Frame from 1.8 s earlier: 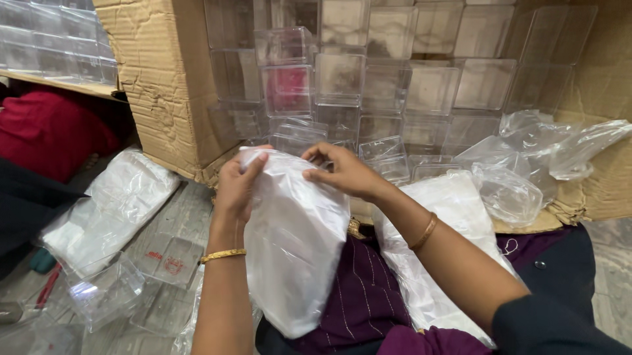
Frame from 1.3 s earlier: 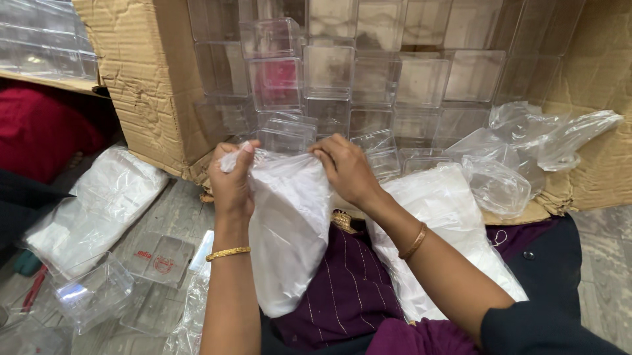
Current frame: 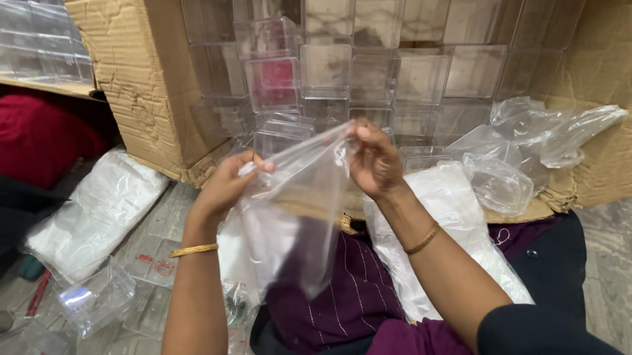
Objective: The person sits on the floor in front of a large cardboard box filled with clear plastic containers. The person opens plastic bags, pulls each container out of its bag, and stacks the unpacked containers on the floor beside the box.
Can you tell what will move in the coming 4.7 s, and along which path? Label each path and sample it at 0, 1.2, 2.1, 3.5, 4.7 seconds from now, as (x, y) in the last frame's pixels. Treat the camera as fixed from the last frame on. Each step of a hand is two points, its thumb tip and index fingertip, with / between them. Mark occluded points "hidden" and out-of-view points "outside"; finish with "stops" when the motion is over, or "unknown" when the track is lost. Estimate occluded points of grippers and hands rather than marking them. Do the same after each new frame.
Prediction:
bundle of translucent white plastic bags: (252, 242) (247, 269) (296, 243) (302, 243) (281, 275)
thin clear plastic bag: (296, 212) (299, 246) (502, 124) outside outside
clear plastic container: hidden (305, 200) (490, 111) (596, 108) (596, 108)
left hand: (271, 167)/(265, 175) (250, 144)/(246, 170) (278, 147)/(298, 148) (297, 152)/(298, 160) (305, 156)/(291, 172)
right hand: (359, 132)/(355, 132) (328, 171)/(304, 169) (547, 92)/(538, 94) (338, 150)/(334, 151) (412, 121)/(402, 122)

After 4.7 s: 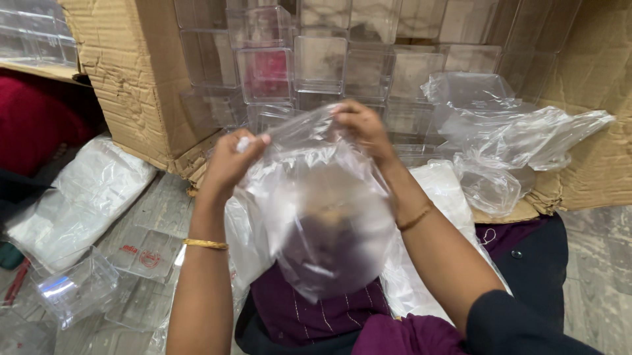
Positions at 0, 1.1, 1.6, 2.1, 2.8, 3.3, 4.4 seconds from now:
bundle of translucent white plastic bags: (247, 227) (266, 215) (251, 194) (298, 202) (297, 218) (297, 214) (288, 215)
thin clear plastic bag: (321, 207) (327, 162) (328, 244) (500, 96) (524, 118) stops
clear plastic container: hidden (318, 138) (320, 207) (494, 84) (503, 114) stops
left hand: (266, 139)/(257, 151) (270, 94)/(263, 80) (320, 119)/(305, 143) (321, 137)/(328, 135) (320, 158)/(327, 159) (327, 175)/(327, 168) (301, 165)/(295, 163)
right hand: (338, 114)/(332, 115) (350, 98)/(316, 97) (341, 175)/(303, 185) (560, 81)/(539, 66) (350, 166)/(357, 137) (338, 180)/(339, 175) (370, 168)/(366, 163)

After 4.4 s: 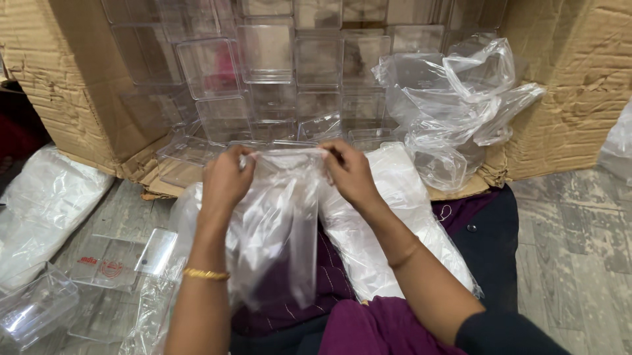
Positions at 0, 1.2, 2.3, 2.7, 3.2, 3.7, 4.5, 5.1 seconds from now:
bundle of translucent white plastic bags: (242, 217) (228, 214) (235, 215) (237, 216) (239, 214) (249, 211) stops
thin clear plastic bag: (279, 227) (309, 214) (435, 65) stops
clear plastic container: hidden (324, 205) (426, 52) stops
left hand: (251, 160)/(246, 158) (301, 126)/(296, 133) (261, 138)/(267, 133) (265, 139)/(271, 134) (265, 137)/(274, 135) (262, 131)/(278, 133) stops
right hand: (325, 157)/(321, 152) (325, 156)/(290, 161) (399, 78)/(426, 93) (403, 82)/(453, 55) (407, 85)/(454, 62) (407, 83)/(454, 62) (407, 85)/(447, 72) (407, 83)/(441, 81)

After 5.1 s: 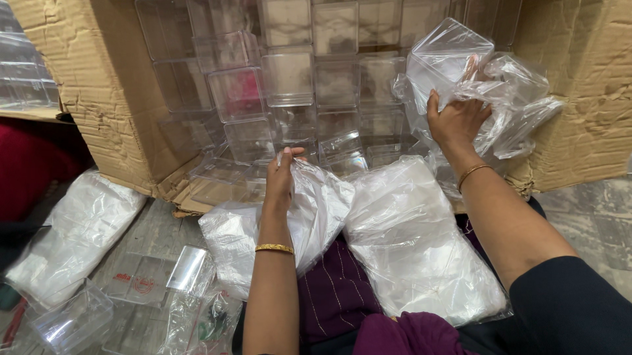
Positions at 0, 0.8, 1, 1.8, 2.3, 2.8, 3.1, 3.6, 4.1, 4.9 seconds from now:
right hand: (428, 91)/(463, 87) (428, 91)/(469, 76) (427, 95)/(462, 88) (429, 96)/(461, 95) (428, 90)/(470, 83) (428, 92)/(463, 88) (428, 93)/(467, 84) (428, 97)/(460, 99) (428, 93)/(465, 86) (459, 59)/(480, 67)

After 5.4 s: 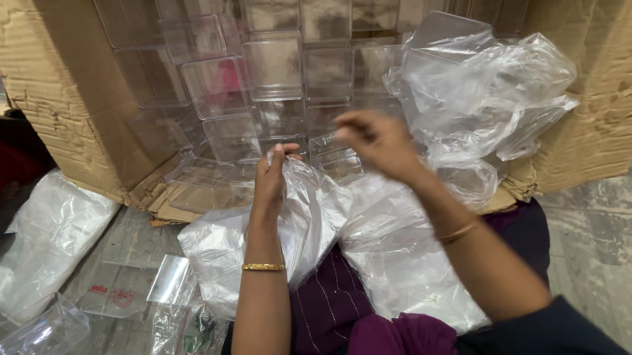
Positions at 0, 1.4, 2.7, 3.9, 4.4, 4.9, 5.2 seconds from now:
bundle of translucent white plastic bags: (267, 232) (277, 239) (262, 228) (276, 219) stops
thin clear plastic bag: hidden (333, 189) (339, 193) (427, 139) (560, 26) (578, 30) (578, 30)
clear plastic container: hidden hidden hidden (434, 129) (544, 22) stops
left hand: (279, 146)/(296, 148) (290, 150)/(300, 164) (320, 134)/(315, 128) (345, 142)/(350, 136) (329, 142)/(339, 138) (330, 147)/(337, 137) (327, 142)/(336, 150)
right hand: (338, 136)/(338, 122) (359, 151)/(353, 163) (385, 149)/(376, 142) (472, 105)/(450, 96) (571, 40)/(603, 20) (359, 172)/(359, 169) (361, 170)/(361, 164)

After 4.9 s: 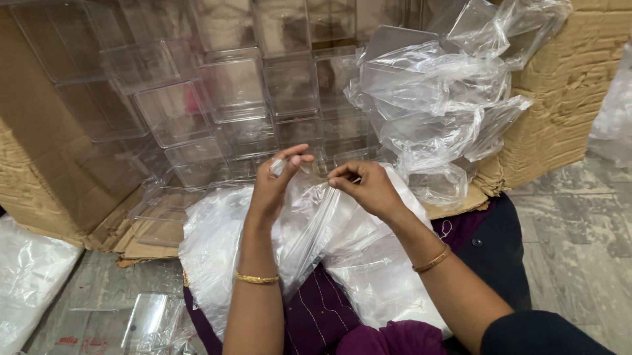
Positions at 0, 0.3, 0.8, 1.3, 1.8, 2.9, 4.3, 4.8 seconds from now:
bundle of translucent white plastic bags: (257, 242) (255, 241) (249, 245) (240, 238) (242, 234) (220, 239) (260, 244) (257, 243)
thin clear plastic bag: hidden (310, 204) (325, 212) (347, 193) (343, 198) (327, 193) (314, 164) (316, 159)
clear plastic container: hidden hidden hidden hidden (345, 168) (324, 167) (315, 177) (317, 172)
left hand: (298, 159)/(304, 149) (294, 154)/(305, 161) (270, 152)/(280, 162) (323, 157)/(315, 157) (324, 167)/(324, 172) (282, 123)/(281, 139) (285, 164)/(304, 164) (287, 166)/(303, 162)
right hand: (329, 181)/(330, 178) (332, 179)/(331, 173) (366, 162)/(363, 174) (368, 145)/(366, 140) (365, 169)/(352, 153) (349, 140)/(318, 146) (326, 145)/(323, 139) (332, 209)/(327, 136)

